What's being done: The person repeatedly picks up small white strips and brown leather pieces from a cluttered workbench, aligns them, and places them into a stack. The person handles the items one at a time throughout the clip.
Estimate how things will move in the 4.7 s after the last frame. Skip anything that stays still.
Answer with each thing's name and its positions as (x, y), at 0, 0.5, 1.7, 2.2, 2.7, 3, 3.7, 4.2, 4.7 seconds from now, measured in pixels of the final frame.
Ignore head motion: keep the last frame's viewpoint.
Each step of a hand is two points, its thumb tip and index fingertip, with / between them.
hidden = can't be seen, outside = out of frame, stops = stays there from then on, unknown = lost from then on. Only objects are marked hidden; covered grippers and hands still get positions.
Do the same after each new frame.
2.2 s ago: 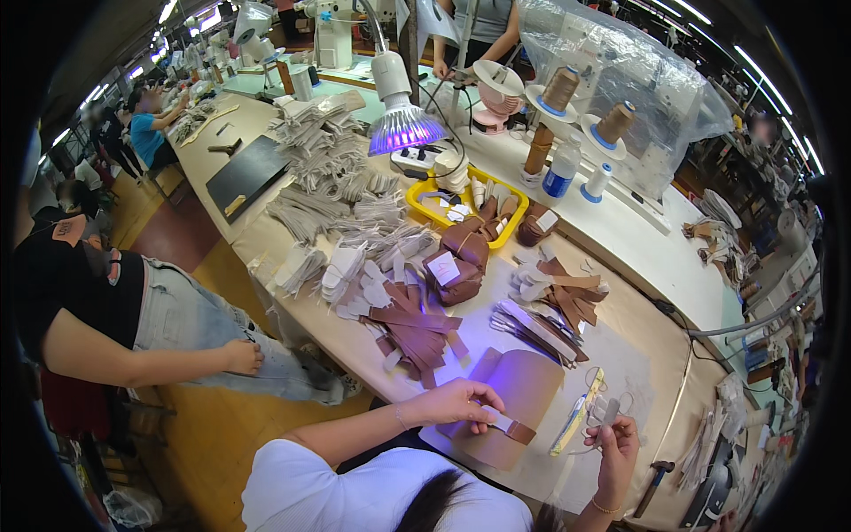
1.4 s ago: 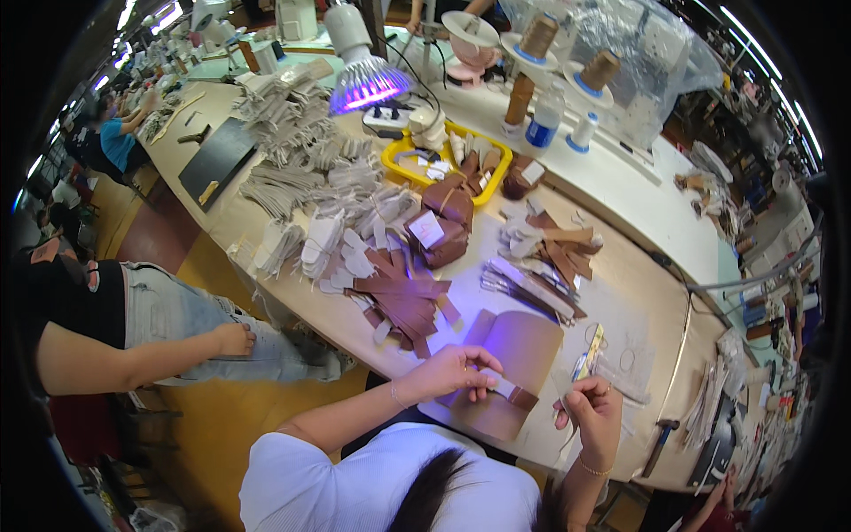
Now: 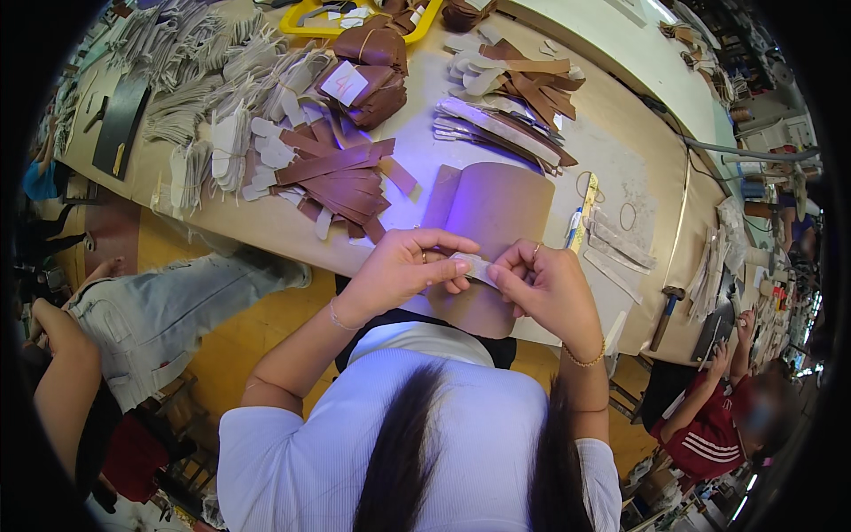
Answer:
brown leather strap with pale ends: hidden hidden (486, 273) (462, 275) (451, 268) (446, 265) (456, 267) (488, 265) (477, 275)
long white strip: (479, 269) (484, 272) (491, 284) (471, 284) (467, 281) (462, 278) (453, 277) (502, 277) (473, 283)
left hand: (463, 265)/(473, 249) (462, 263)/(469, 248) (429, 256)/(422, 230) (422, 254)/(411, 225) (410, 252)/(398, 224) (408, 250)/(395, 223) (410, 250)/(401, 225) (411, 262)/(394, 233) (408, 256)/(402, 226)
right hand: (494, 271)/(502, 279) (497, 279)/(505, 279) (528, 301)/(538, 301) (514, 290)/(516, 299) (527, 284)/(513, 290) (521, 271)/(505, 281) (551, 271)/(542, 275) (435, 347)/(454, 273) (525, 305)/(544, 266)

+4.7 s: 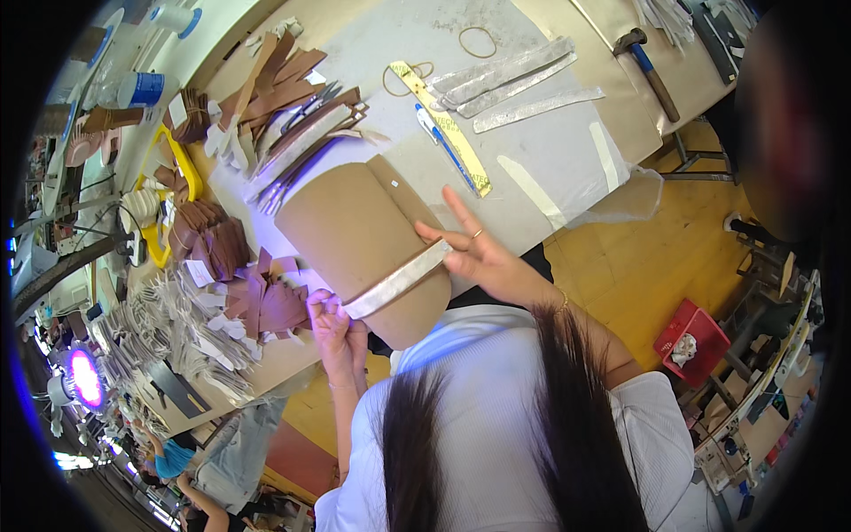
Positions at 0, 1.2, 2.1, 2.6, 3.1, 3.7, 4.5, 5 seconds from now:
brown leather strap with pale ends: (396, 270) (349, 263) (393, 279) (394, 266) hidden hidden (377, 273) (382, 271)
long white strip: (400, 279) (353, 274) (431, 272) (705, 153) (347, 308) (348, 306) (371, 288) (375, 289)
left hand: (343, 309)/(322, 292) (314, 317)/(300, 297) (330, 303)/(331, 283) (340, 302)/(343, 283) (312, 309)/(346, 287) (346, 315)/(345, 286) (343, 308)/(338, 279) (350, 307)/(339, 284)
right hand: (447, 260)/(450, 190) (461, 177)/(457, 135) (448, 256)/(457, 241) (744, 98)/(737, 67) (346, 307)/(356, 296) (346, 302)/(357, 289) (372, 287)/(383, 269) (374, 282)/(390, 268)

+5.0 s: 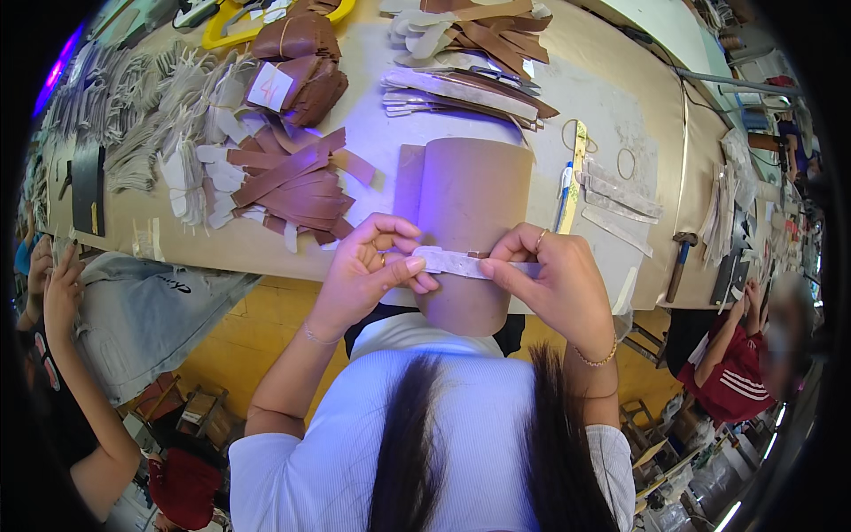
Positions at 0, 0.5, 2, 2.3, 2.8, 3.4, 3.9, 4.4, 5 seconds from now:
brown leather strap with pale ends: (476, 255) (474, 257) (444, 270) (441, 270) (421, 269) (404, 268) (429, 260) (436, 259) (446, 257)
long white strip: (468, 266) (464, 267) (439, 279) (437, 279) (415, 278) (401, 277) (422, 266) (461, 251) (438, 265)
left hand: (417, 261)/(414, 231) (416, 261)/(412, 231) (400, 254)/(382, 226) (392, 255)/(375, 230) (388, 251)/(369, 226) (378, 252)/(361, 223) (381, 254)/(368, 225) (393, 256)/(374, 216) (392, 256)/(380, 216)
right hand: (490, 264)/(502, 262) (488, 263)/(501, 261) (497, 276)/(517, 274) (514, 273)/(521, 271) (501, 262)/(500, 265) (503, 260)/(496, 265) (544, 253)/(553, 238) (439, 342)/(442, 263) (531, 291)/(553, 235)

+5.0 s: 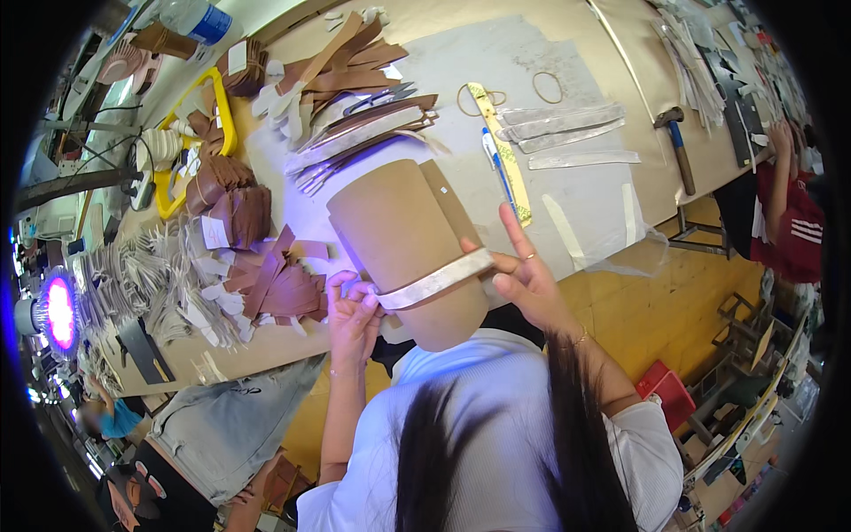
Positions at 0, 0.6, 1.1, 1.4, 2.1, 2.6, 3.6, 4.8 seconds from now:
brown leather strap with pale ends: (431, 274) (408, 216) (364, 131) (364, 131) hidden hidden hidden hidden
long white strip: (436, 281) (403, 205) (355, 130) stops
long white strip: (584, 158) (584, 158) (584, 158) (584, 158) (567, 159) (361, 48) hidden outside
brown leather strap with pale ends: hidden (330, 46) (330, 46) (330, 46) (323, 52) (322, 50) outside (115, 61)
brown leather strap with pale ends: hidden hidden hidden hidden hidden hidden (334, 54) outside
left hand: (372, 302)/(349, 273) (315, 265)/(305, 241) (278, 156)/(265, 147) (255, 123)/(249, 119) (297, 101)/(284, 92) (296, 117)/(296, 95) outside (87, 105)/(92, 97)
right hand: (493, 280)/(506, 206) (481, 197)/(487, 139) (554, 126)/(553, 113) (565, 166)/(564, 152) (561, 160)/(564, 153) (321, 107)/(315, 101) (329, 98)/(326, 92) (383, 3)/(394, 10)

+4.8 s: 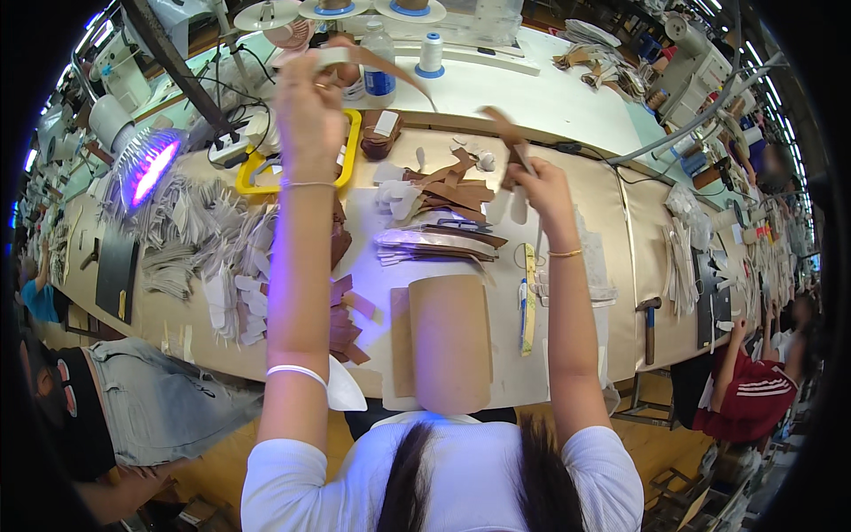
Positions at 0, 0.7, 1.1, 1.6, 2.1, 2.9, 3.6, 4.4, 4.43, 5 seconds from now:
long white strip: (524, 164) (500, 202) (517, 219) (543, 246) (549, 316) (432, 365) (439, 363) (449, 364) stops
brown leather strap with pale ends: (375, 61) (467, 166) (440, 175) (458, 193) (475, 358) (443, 361) (449, 358) (455, 355) stops
brown leather strap with pale ends: (508, 137) (460, 194) (460, 194) hidden hidden hidden hidden hidden hidden hidden
left hand: (310, 53)/(317, 52) (427, 191)/(426, 178) (392, 169)/(369, 150) (457, 180)/(454, 161) (435, 363)/(435, 322) (411, 349)/(427, 354) (421, 367)/(424, 353) (419, 364)/(407, 347) (419, 364)/(406, 347) (405, 366)/(391, 345)
right hand: (510, 165)/(511, 172) (496, 152)/(501, 132) (532, 163)/(531, 169) (551, 227)/(534, 211) (559, 321)/(554, 309) (447, 362)/(454, 359) (449, 367)/(457, 358) (464, 362)/(479, 360) (464, 362)/(479, 361) (480, 366)/(491, 363)

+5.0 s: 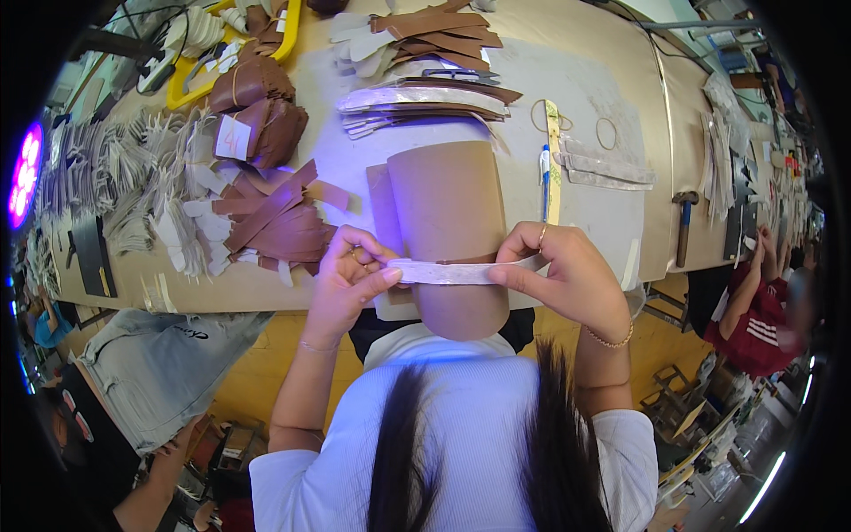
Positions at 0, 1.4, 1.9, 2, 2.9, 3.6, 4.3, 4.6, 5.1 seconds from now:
long white strip: (460, 274) (444, 280) (432, 281) (425, 282) (426, 267) (447, 252) (436, 274) (469, 120) (422, 97)
brown leather strap with pale ends: (463, 261) (432, 270) (417, 271) (411, 272) (425, 257) (440, 240) (437, 264) (466, 132) (422, 106)
left hand: (395, 273)/(374, 246) (379, 266)/(359, 242) (367, 273)/(347, 249) (369, 272)/(349, 248) (366, 267)/(348, 244) (372, 275)/(344, 238) (381, 268)/(355, 239) (364, 118)/(355, 82) (313, 100)/(304, 80)
right hand: (494, 273)/(508, 268) (491, 269)/(497, 269) (501, 265)/(500, 266) (499, 259)/(495, 259) (560, 217)/(537, 221) (401, 353)/(392, 286) (542, 269)/(520, 218) (621, 182)/(600, 144) (609, 177)/(611, 163)

